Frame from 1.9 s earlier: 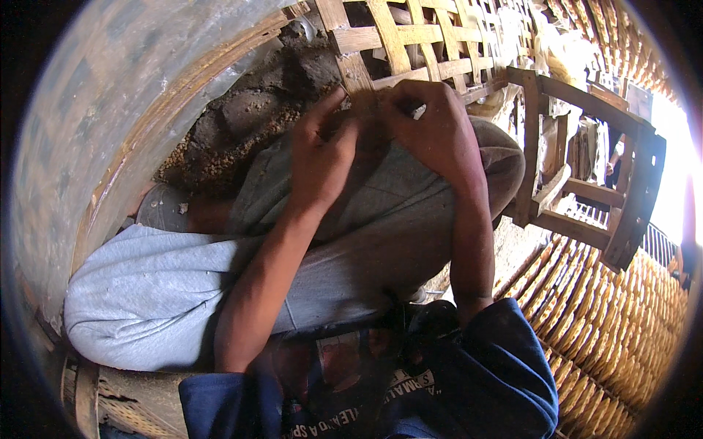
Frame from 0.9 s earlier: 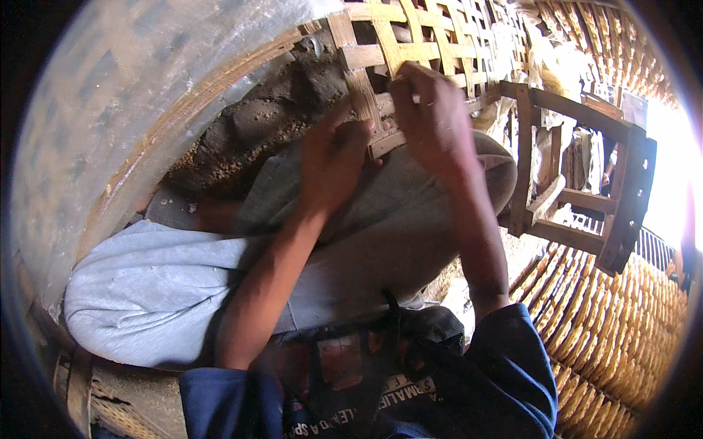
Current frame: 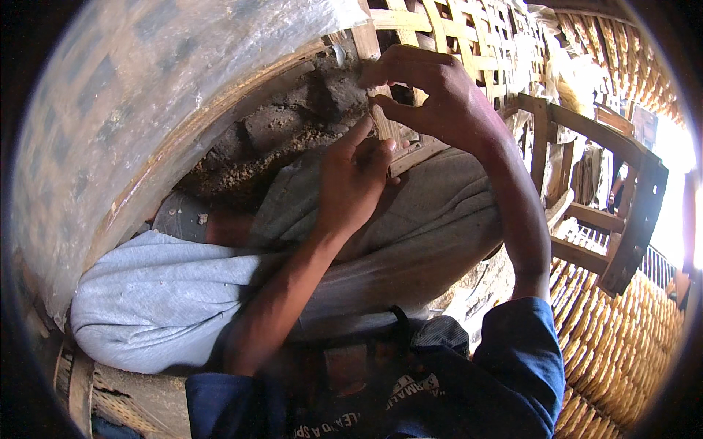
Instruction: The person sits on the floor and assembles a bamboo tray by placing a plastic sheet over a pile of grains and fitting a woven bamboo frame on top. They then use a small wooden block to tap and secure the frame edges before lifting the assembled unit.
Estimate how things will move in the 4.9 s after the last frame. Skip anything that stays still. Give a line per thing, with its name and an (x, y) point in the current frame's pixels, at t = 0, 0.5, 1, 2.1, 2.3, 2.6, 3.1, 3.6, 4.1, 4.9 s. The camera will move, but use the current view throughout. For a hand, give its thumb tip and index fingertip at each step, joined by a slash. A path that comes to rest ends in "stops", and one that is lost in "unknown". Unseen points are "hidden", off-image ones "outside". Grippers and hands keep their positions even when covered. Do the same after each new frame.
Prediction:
woven bamboo lattice tray: (445, 38) (437, 32) (435, 21) (450, 33) (455, 38) (439, 62) (456, 40) (454, 40) (429, 53) (448, 54)
left hand: (393, 142)/(391, 110) (391, 141)/(391, 117) (398, 142)/(390, 115) (393, 145)/(390, 111) (388, 146)/(383, 105) (390, 144)/(386, 104) (389, 139)/(390, 118) (388, 141)/(389, 116) (390, 140)/(386, 114) (386, 145)/(373, 115)
right hand: (384, 97)/(369, 79) (381, 91)/(371, 77) (416, 44)/(419, 44) (379, 55)/(374, 46) (372, 63)/(360, 58) (409, 28)/(404, 20) (398, 87)/(396, 80) (377, 88)/(384, 75) (438, 62)/(444, 62) (480, 110)/(477, 99)

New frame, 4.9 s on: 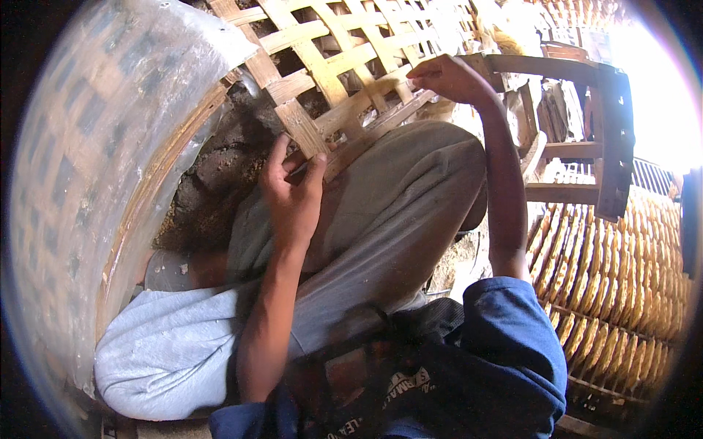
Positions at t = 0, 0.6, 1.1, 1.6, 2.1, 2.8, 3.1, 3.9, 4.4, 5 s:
woven bamboo lattice tray: (351, 46) (346, 44) (343, 37) (347, 37) (350, 49) (360, 31) (359, 46) (366, 44) (360, 43) (355, 43)
left hand: (321, 153)/(302, 129) (321, 154)/(304, 129) (319, 155)/(293, 131) (318, 153)/(292, 128) (314, 152)/(288, 132) (310, 149)/(283, 131) (322, 148)/(300, 126) (314, 154)/(293, 130) (311, 154)/(295, 132) (312, 152)/(299, 133)
right hand: (412, 87)/(408, 78) (389, 116)/(394, 111) (385, 108)/(400, 114) (386, 107)/(394, 114) (374, 116)/(391, 115) (371, 97)/(382, 100) (395, 36)/(392, 35) (430, 93)/(430, 79) (420, 96)/(423, 89) (425, 91)/(426, 86)

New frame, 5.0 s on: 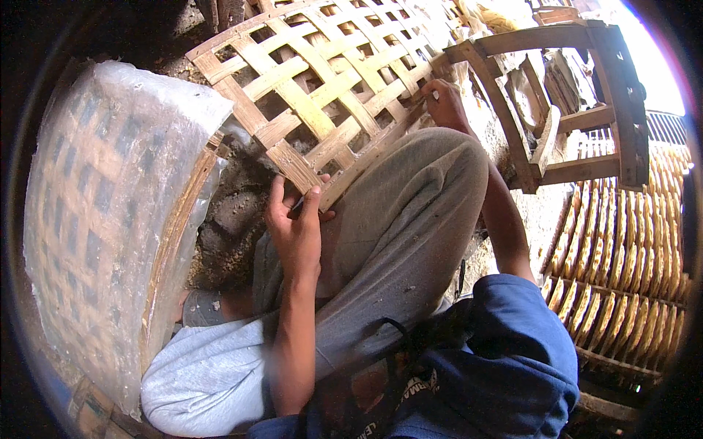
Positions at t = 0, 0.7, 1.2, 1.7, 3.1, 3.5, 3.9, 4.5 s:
right hand: (424, 92)/(423, 86) (426, 95)/(425, 92) (422, 94)/(423, 92) (423, 99)/(418, 99) (429, 91)/(429, 97) (418, 100)/(429, 100) (405, 100)/(424, 96) (415, 104)/(427, 104)

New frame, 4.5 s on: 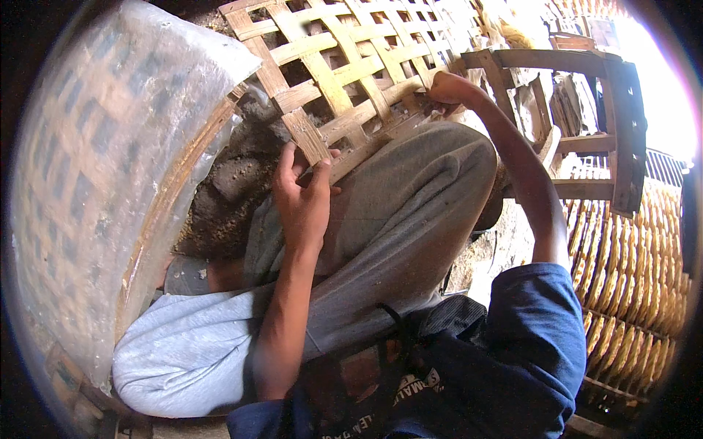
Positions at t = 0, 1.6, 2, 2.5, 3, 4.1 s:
right hand: (424, 100)/(436, 102) (437, 108)/(442, 109) (443, 101)/(444, 97) (437, 96)/(437, 96) (452, 99)/(449, 94) (434, 110)/(430, 107)

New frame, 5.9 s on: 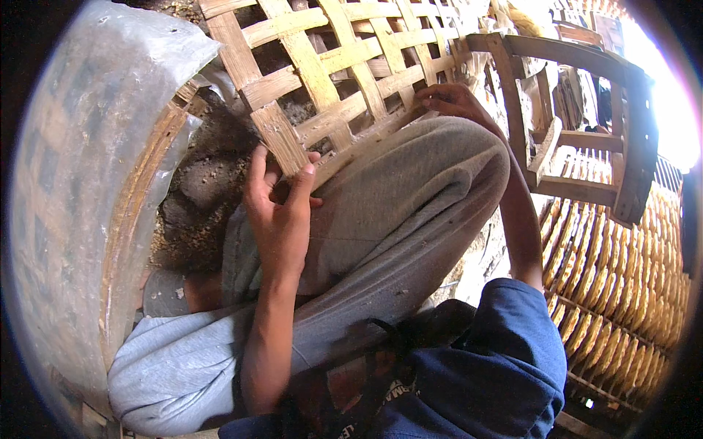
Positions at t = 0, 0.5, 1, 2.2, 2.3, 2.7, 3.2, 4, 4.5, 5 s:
woven bamboo lattice tray: (341, 49) (341, 54) (341, 56) (339, 63) (343, 65) (331, 68) (330, 71) (330, 70) (328, 66) (322, 51)
left hand: (306, 160)/(291, 139) (308, 160)/(291, 138) (309, 158)/(290, 138) (310, 161)/(286, 140) (310, 162)/(285, 140) (305, 164)/(279, 139) (295, 173)/(268, 137) (299, 173)/(270, 141) (301, 162)/(282, 135) (314, 151)/(289, 132)
right hand: (424, 102)/(417, 95) (420, 101)/(417, 100) (424, 89)/(432, 93) (407, 112)/(422, 96) (406, 114)/(421, 97) (383, 117)/(394, 101) (367, 136)/(370, 106) (372, 101)/(376, 98) (361, 129)/(355, 124) (366, 121)/(363, 115)

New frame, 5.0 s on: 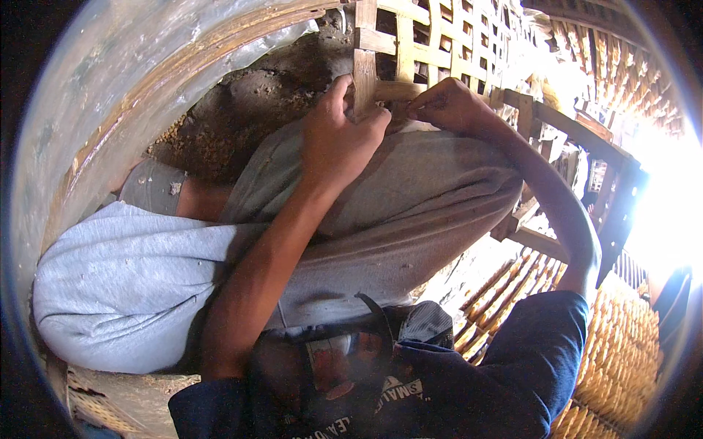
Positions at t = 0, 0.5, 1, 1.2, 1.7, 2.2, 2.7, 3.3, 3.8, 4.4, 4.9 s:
left hand: (384, 110)/(363, 87) (381, 104)/(365, 87) (382, 105)/(363, 90) (384, 104)/(361, 88) (381, 99)/(367, 86) (365, 86)/(367, 87) (370, 87)/(368, 90) (373, 83)/(371, 96) (365, 78)/(367, 82) stops
right hand: (413, 114)/(410, 109) (419, 110)/(413, 103) (415, 119)/(410, 114) (415, 114)/(415, 110) (420, 101)/(424, 95) (402, 111)/(401, 99) (396, 114)/(397, 100) (398, 116)/(408, 100) (399, 118)/(390, 101) (396, 112)/(378, 95) (397, 108)/(389, 100)

